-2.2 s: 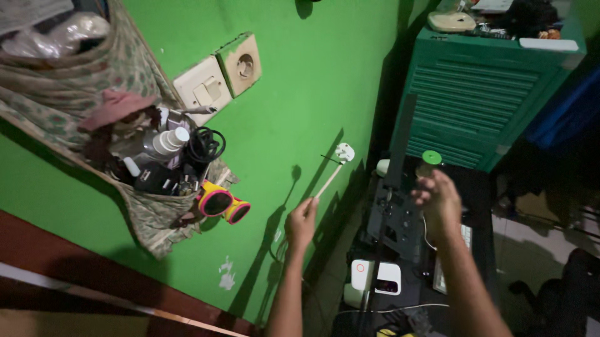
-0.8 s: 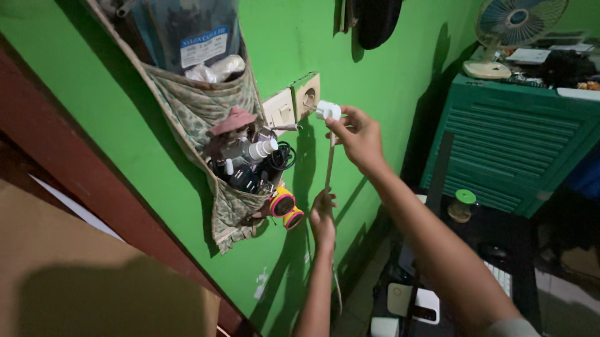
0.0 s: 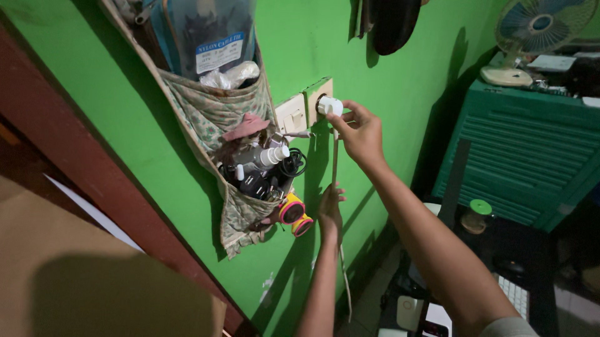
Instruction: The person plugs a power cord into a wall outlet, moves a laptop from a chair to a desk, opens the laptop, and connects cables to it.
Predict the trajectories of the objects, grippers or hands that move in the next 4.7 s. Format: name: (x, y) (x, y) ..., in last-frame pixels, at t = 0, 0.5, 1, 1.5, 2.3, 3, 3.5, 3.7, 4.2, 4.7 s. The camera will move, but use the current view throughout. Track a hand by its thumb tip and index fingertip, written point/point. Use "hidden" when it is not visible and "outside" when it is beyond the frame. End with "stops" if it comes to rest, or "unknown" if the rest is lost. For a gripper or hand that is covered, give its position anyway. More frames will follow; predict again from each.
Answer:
white power cord with plug: (335, 164) (334, 162) (336, 161) (332, 164) (324, 162) (329, 171) (323, 183) (318, 188) (316, 208) (316, 208)
left hand: (335, 190)/(338, 184) (333, 188)/(337, 183) (335, 186)/(341, 182) (334, 188)/(340, 184) (328, 185)/(333, 183) (332, 195)/(323, 185) (315, 197)/(314, 187) (326, 219)/(317, 207) outside outside
right hand: (331, 116)/(338, 105) (328, 117)/(336, 104) (338, 112)/(343, 100) (332, 112)/(339, 102) (333, 112)/(337, 107) (333, 111)/(336, 108) (329, 111)/(333, 103) (329, 110)/(331, 107) (490, 179)/(474, 179) outside

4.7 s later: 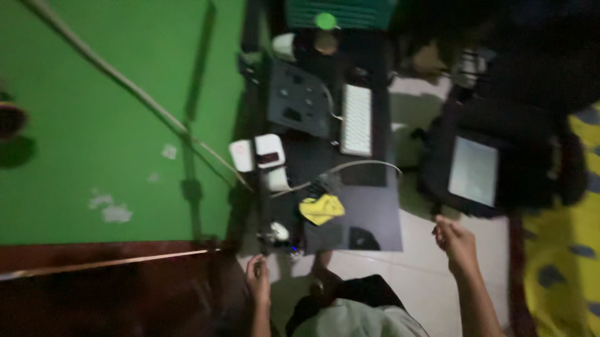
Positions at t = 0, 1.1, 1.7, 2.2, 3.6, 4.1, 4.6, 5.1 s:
left hand: (265, 255)/(263, 252) (459, 212)/(458, 211) (437, 190)/(436, 191) (393, 148)/(392, 150) (363, 49)/(366, 52) (329, 41)/(328, 42) outside outside
right hand: (439, 217)/(434, 224) (541, 231)/(527, 233) (502, 181)/(491, 186) (445, 112)/(438, 119) (379, 29)/(375, 36) (337, 15)/(332, 18) outside outside

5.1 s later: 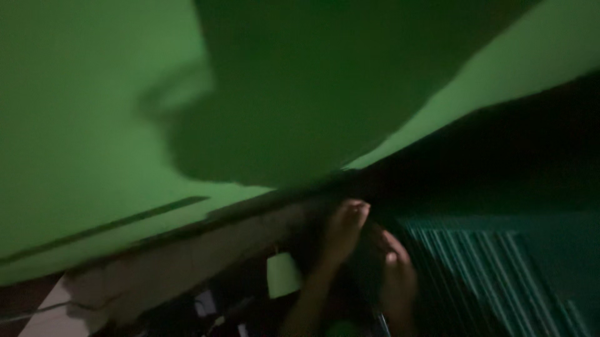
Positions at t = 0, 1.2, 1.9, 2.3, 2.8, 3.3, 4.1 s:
dark cable with white connector: hidden hidden hidden (350, 95) (303, 80) (311, 113) (321, 171)
left hand: (365, 208)/(366, 205) (555, 276)/(577, 286) (530, 186)/(548, 199) (325, 113)/(329, 114) (284, 126)/(289, 110) (286, 202)/(282, 187) (337, 220)/(337, 206)
right hand: (393, 252)/(388, 234) (448, 319)/(451, 314) (418, 283)/(425, 284) (327, 177)/(328, 168) (273, 146)/(268, 139) (310, 156)/(307, 150) (338, 201)/(329, 192)

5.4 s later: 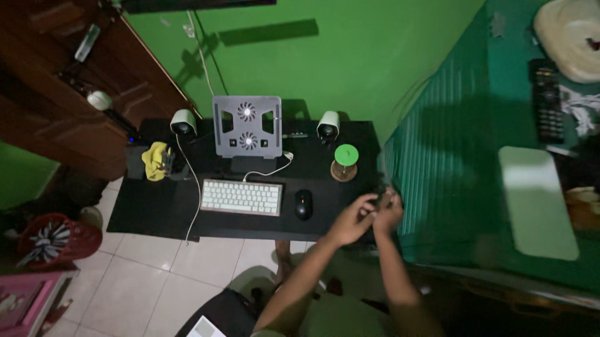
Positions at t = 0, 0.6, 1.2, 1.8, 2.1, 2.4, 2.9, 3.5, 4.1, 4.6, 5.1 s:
dark cable with white connector: (383, 168) (377, 182) hidden hidden hidden hidden hidden hidden hidden hidden hidden
left hand: (373, 216)/(376, 200) (333, 269)/(333, 268) (347, 245)/(348, 246) (354, 236)/(355, 237) (350, 237)/(352, 237) (321, 258)/(324, 257) (260, 254)/(266, 251) (274, 264)/(281, 262) (296, 261)/(300, 261) (341, 267)/(343, 264) (338, 273)/(341, 270)
right hand: (390, 188)/(388, 184) (388, 192)/(386, 191) (393, 201)/(391, 202) (387, 201)/(385, 203) (391, 204)/(390, 209) (377, 212)/(382, 213) (372, 206)/(380, 208) (376, 231)/(376, 235) (378, 240)/(380, 244) (383, 240)/(384, 237) (391, 191)/(389, 203)

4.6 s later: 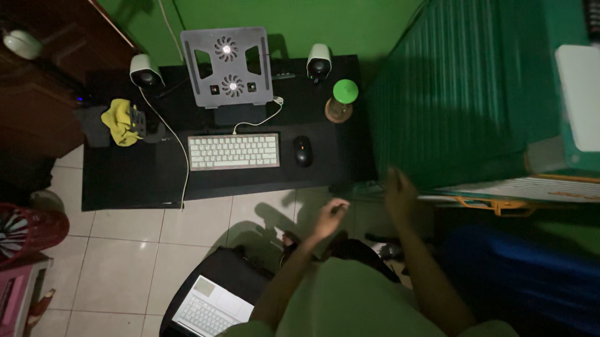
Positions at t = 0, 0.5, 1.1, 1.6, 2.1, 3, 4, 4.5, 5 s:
dark cable with white connector: hidden hidden (383, 98) (375, 134) (355, 126) (358, 101) (356, 135) (353, 97) (357, 90)
left hand: (348, 205)/(349, 202) (348, 211)/(351, 207) (350, 189)/(351, 185) (373, 178)/(369, 180) (365, 173)/(365, 170) (376, 170)/(373, 171) (369, 193)/(365, 196) (369, 171)/(372, 172) (386, 151)/(385, 151)
right hand: (392, 172)/(390, 169) (392, 123)/(390, 137) (391, 129)/(389, 137) (375, 164)/(372, 160) (366, 171)/(374, 167) (353, 182)/(357, 184) (367, 192)/(376, 192) (365, 178)/(374, 179) (374, 165)/(383, 158)

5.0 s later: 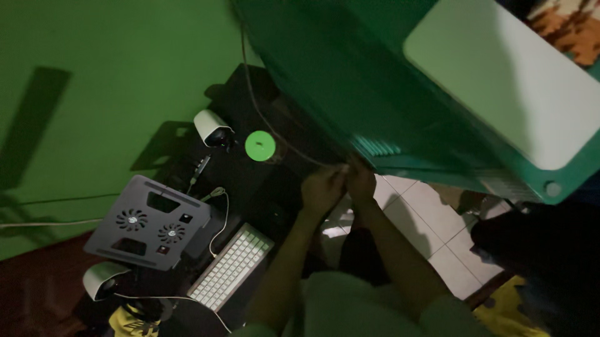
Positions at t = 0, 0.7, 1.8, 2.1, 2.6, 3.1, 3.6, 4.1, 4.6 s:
dark cable with white connector: (269, 126) (270, 166) (235, 167) (260, 178) (277, 173) (284, 175) (283, 190) (290, 198) (290, 198)
left hand: (346, 170)/(345, 165) (320, 201)/(320, 195) (240, 187)/(244, 179) (248, 186)/(249, 180) (261, 220)/(261, 215) (257, 251)/(258, 244) (249, 283)/(248, 277) (217, 334)/(216, 328) outside
right hand: (348, 165)/(350, 150) (350, 180)/(346, 173) (295, 206)/(291, 200) (290, 206)/(290, 196) (280, 203)/(281, 194) (280, 198)/(289, 182) (277, 228)/(281, 210) (244, 286)/(238, 271) outside

